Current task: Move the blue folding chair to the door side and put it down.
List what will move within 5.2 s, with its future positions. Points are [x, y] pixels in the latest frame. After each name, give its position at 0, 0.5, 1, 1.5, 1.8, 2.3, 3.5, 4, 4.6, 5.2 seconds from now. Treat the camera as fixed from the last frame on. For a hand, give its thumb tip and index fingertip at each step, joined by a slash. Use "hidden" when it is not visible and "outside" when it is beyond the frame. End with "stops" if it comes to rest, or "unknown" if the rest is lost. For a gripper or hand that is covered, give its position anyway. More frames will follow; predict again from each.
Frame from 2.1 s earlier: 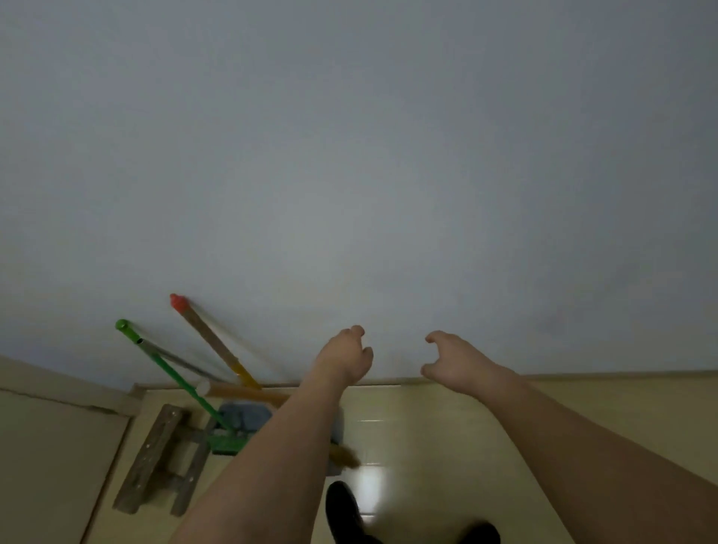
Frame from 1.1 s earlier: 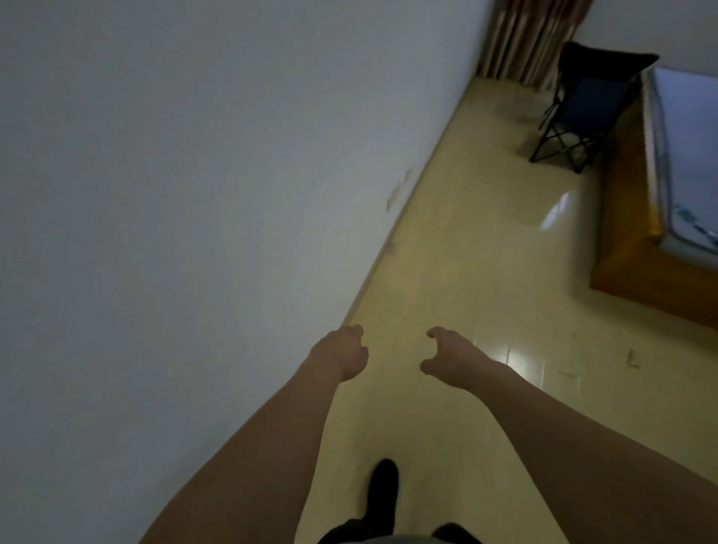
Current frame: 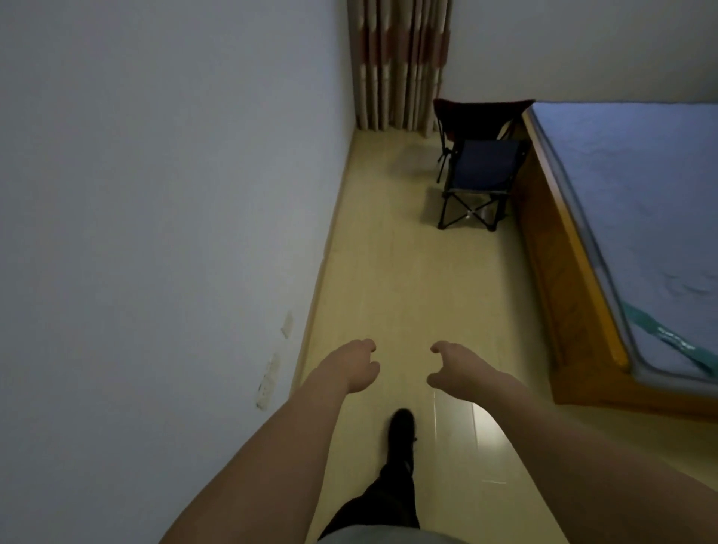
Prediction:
blue folding chair with floral seat: [480, 179] [480, 179] [480, 179] [480, 179] [480, 179] [479, 174] [448, 194] [446, 304] outside outside
left hand: [377, 359]/[373, 342] [459, 200]/[455, 199] [495, 119]/[490, 121] [493, 90]/[491, 95] [496, 97]/[493, 102] [483, 143]/[481, 146] [466, 162]/[465, 170] [479, 270]/[472, 278] outside unknown
right hand: [428, 378]/[433, 346] [496, 216]/[501, 207] [528, 126]/[528, 122] [525, 92]/[521, 94] [526, 95]/[522, 97] [507, 141]/[502, 144] [469, 132]/[467, 137] [437, 238]/[440, 241] outside unknown

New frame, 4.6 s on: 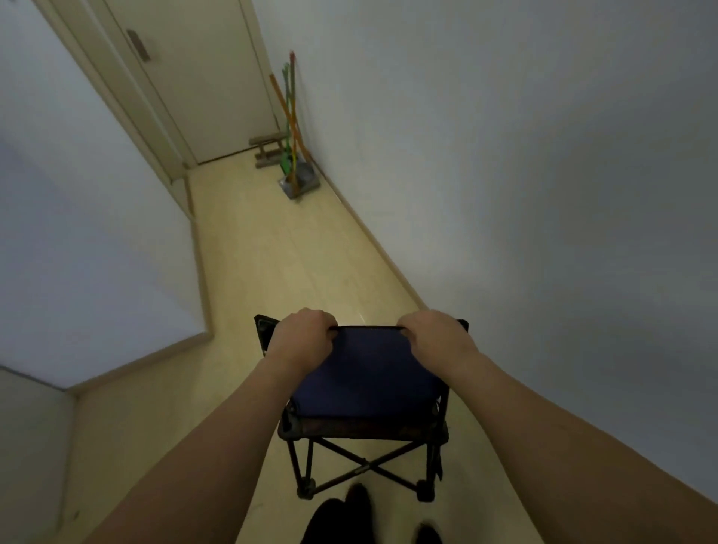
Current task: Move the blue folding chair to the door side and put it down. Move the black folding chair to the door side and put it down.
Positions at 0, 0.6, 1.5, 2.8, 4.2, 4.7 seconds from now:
blue folding chair with floral seat: [366, 393] [305, 257] [234, 169] [211, 135] [220, 149] [220, 149]
left hand: [330, 327]/[333, 332] [248, 178]/[252, 184] [184, 95]/[187, 101] [175, 83]/[176, 87] [214, 85]/[216, 89] [237, 85]/[244, 87]
right hand: [410, 325]/[406, 335] [299, 164]/[301, 173] [215, 86]/[215, 92] [195, 77]/[197, 82] [218, 84]/[226, 87] [238, 87]/[250, 90]

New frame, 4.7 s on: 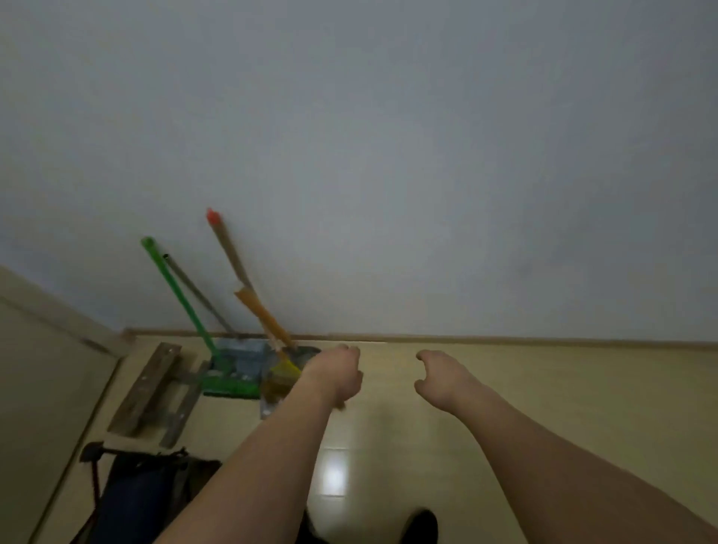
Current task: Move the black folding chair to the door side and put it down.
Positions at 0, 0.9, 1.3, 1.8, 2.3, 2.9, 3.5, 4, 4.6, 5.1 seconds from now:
left hand: [359, 378]/[353, 364] outside outside outside outside outside outside outside outside outside
right hand: [420, 382]/[420, 356] outside outside outside outside outside outside outside outside outside

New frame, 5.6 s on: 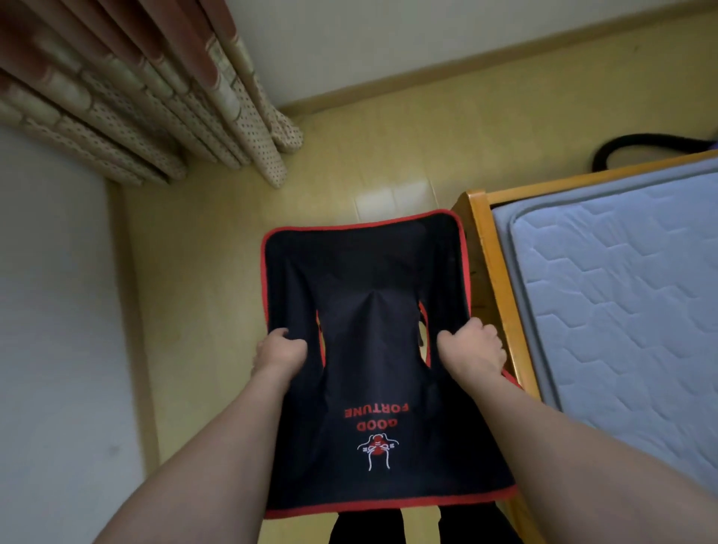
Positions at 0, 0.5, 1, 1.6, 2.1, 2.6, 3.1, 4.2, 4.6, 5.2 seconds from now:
black folding chair with red trim: [374, 348] [344, 389] outside outside outside outside outside outside outside outside
left hand: [299, 349]/[288, 331] [210, 413]/[201, 406] outside unknown
right hand: [444, 333]/[472, 328] [412, 361]/[450, 299] outside/[293, 453] outside unknown

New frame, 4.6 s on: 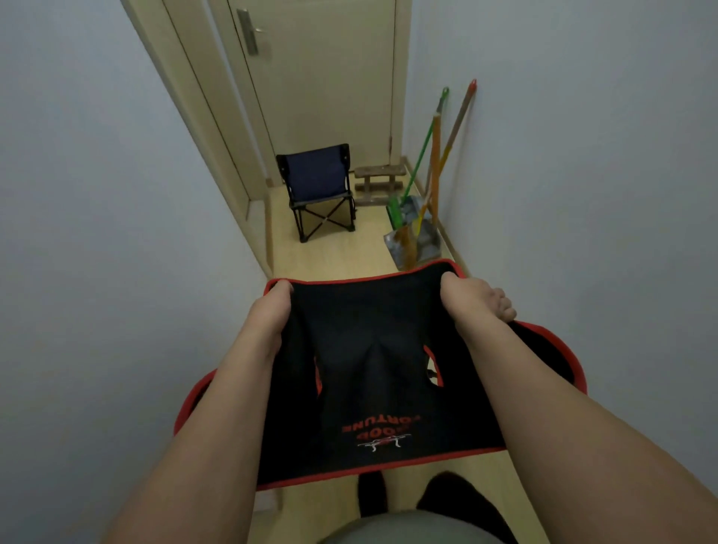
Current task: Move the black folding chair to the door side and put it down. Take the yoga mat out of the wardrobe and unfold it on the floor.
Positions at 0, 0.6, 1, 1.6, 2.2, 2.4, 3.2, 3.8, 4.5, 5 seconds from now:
black folding chair with red trim: [376, 370] [349, 273] [341, 245] [344, 255] [336, 244] [336, 244] [336, 244] hidden hidden hidden
left hand: [291, 286]/[301, 297] [289, 168]/[293, 184] [286, 157]/[282, 183] [300, 193]/[287, 205] [296, 177]/[281, 170] [286, 198]/[267, 191] [231, 524]/outside outside unknown
right hand: [456, 281]/[472, 300] [386, 161]/[402, 179] [359, 149]/[372, 164] [358, 185]/[373, 200] [330, 178]/[339, 166] [322, 195]/[322, 182] [247, 451]/[216, 440] outside unknown

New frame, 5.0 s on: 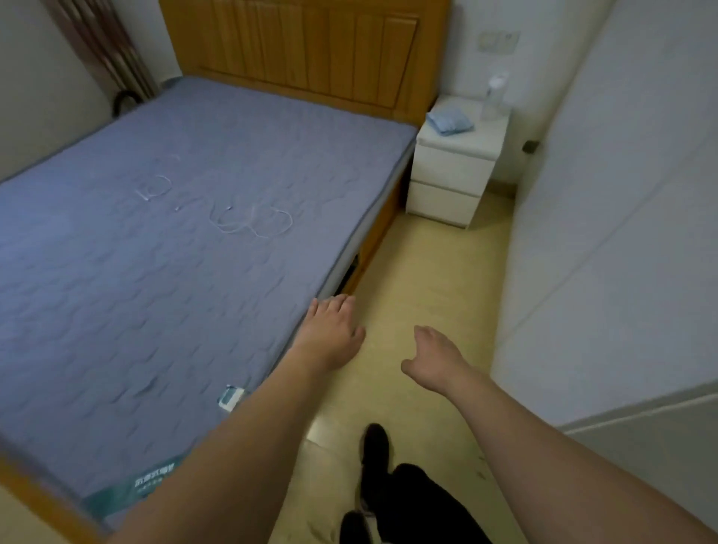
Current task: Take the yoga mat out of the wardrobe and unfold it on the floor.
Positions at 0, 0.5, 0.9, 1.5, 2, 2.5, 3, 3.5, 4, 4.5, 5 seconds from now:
white wardrobe door with black knob: [589, 196] [589, 196] [589, 196] [589, 196] [589, 196] outside outside outside outside outside outside
left hand: [362, 321]/[352, 293] [375, 175]/[375, 158] [461, 99]/[474, 81] outside outside outside outside outside outside outside outside
right hand: [404, 362]/[416, 332] [397, 214]/[414, 204] [470, 143]/[502, 130] [640, 54]/[678, 54] outside outside outside/[678, 0] outside outside outside [537, 2]/outside

